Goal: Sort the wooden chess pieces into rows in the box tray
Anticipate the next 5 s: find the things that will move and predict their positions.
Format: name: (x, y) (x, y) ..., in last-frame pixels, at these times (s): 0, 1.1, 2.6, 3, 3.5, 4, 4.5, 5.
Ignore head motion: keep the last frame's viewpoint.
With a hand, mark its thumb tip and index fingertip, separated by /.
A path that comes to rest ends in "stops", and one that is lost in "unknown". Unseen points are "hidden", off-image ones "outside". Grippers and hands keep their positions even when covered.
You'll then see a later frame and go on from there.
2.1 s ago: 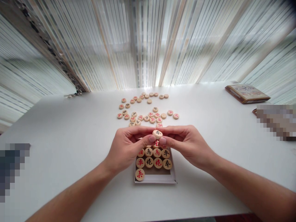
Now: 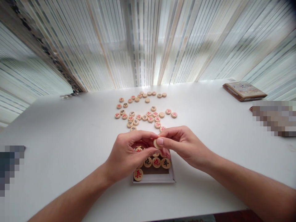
round wooden chess piece with black 卒 character: (157, 144) (155, 135) (149, 176) stops
left hand: (161, 150)/(164, 141) (157, 141)/(157, 135) (145, 130)/(147, 130) (146, 131)/(149, 131) stops
right hand: (154, 146)/(160, 152) (156, 144)/(152, 135) (152, 179)/(149, 181) (152, 180)/(151, 183) (154, 175)/(147, 178) (151, 175)/(150, 178) stops

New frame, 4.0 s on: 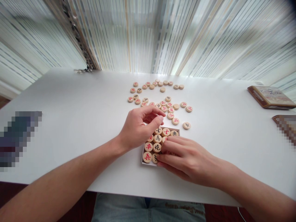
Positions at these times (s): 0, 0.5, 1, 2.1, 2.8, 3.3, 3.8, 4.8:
round wooden chess piece with black 卒 character: hidden hidden hidden hidden (139, 122) (139, 122) (141, 122) (173, 127)
left hand: (163, 118)/(166, 119) (163, 118)/(165, 119) (162, 118)/(166, 119) (161, 115)/(163, 116) (141, 100)/(142, 101) (142, 118)/(141, 120) (144, 128)/(144, 125) (176, 135)/(174, 124)
right hand: (161, 159)/(158, 162) (159, 160)/(156, 161) (162, 159)/(157, 161) (165, 148)/(162, 150) (189, 106)/(186, 108) (185, 110)/(182, 113) (184, 111)/(182, 115) (173, 130)/(171, 131)

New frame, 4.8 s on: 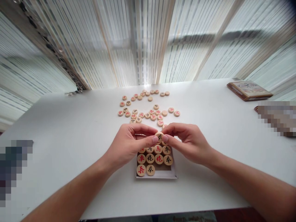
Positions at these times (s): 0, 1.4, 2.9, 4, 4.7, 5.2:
round wooden chess piece with black 卒 character: (159, 137) (160, 137) (164, 139) (165, 139) (162, 140) (160, 136)
left hand: (162, 144)/(160, 134) (162, 141)/(160, 132) (168, 147)/(166, 137) (166, 144)/(169, 134) (165, 148)/(165, 138) (161, 141)/(162, 134)
right hand: (160, 139)/(159, 141) (159, 143)/(160, 138) (160, 151)/(161, 140) (159, 153)/(161, 142) (159, 145)/(158, 143) (162, 141)/(158, 136)

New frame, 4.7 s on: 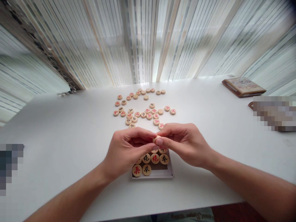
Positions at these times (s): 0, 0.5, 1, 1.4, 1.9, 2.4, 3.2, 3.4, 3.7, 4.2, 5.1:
round wooden chess piece with black 卒 character: (157, 140) (155, 135) (155, 133) (156, 133) (155, 134) (158, 140) (157, 139) (159, 142) (159, 143) (158, 143) (154, 138)
left hand: (160, 148)/(159, 138) (156, 141)/(156, 134) (159, 144)/(154, 130) (160, 143)/(158, 129) (158, 142)/(156, 132) (159, 147)/(162, 136) (160, 148)/(163, 136) (159, 148)/(162, 138) (158, 147)/(162, 139) (161, 149)/(163, 140) (152, 139)/(153, 137)
right hand: (154, 145)/(153, 143) (157, 141)/(153, 135) (157, 140)/(155, 126) (157, 139)/(150, 127) (156, 142)/(152, 141) (153, 152)/(156, 146) (155, 151)/(157, 147) (155, 160)/(159, 147) (154, 156)/(160, 149) (155, 148)/(160, 152) (154, 145)/(150, 135)

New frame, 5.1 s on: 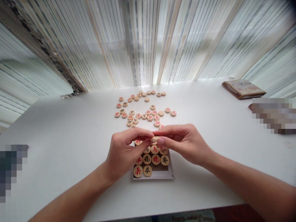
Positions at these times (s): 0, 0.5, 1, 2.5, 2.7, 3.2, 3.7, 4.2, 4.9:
round wooden chess piece with black 卒 character: (155, 139) (157, 142) (157, 141) (148, 171) stops
left hand: (153, 140)/(154, 138) (154, 141)/(156, 145) (153, 142)/(158, 144) (139, 134)/(152, 133) (139, 134)/(152, 133) (140, 134)/(151, 133) (136, 128)/(146, 127) (129, 120)/(134, 119) (134, 125)/(140, 124)
right hand: (155, 146)/(151, 136) (154, 151)/(151, 140) (153, 147)/(151, 141) (150, 174)/(147, 171) (151, 171)/(150, 173) (151, 172)/(149, 175) (160, 140)/(161, 147) (171, 113)/(171, 120) (168, 115)/(171, 123)

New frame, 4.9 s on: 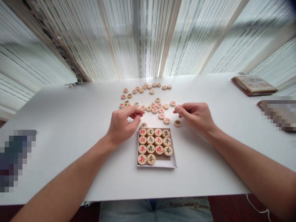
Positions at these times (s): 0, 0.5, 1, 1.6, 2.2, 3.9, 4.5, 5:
round wooden chess piece with red 兵 character: (166, 121) (166, 121) (166, 121) (167, 121) (165, 118) (160, 130) (162, 127) (161, 125)
left hand: (139, 116)/(144, 115) (138, 114)/(144, 114) (136, 112)/(140, 112) (136, 113)/(141, 112) (151, 122)/(153, 119) (162, 131)/(166, 129) (159, 128)/(167, 125) (163, 127)/(165, 118)
right hand: (173, 107)/(175, 116) (175, 108)/(175, 116) (175, 106)/(175, 114) (165, 122)/(166, 119) (165, 121)/(165, 116) unknown

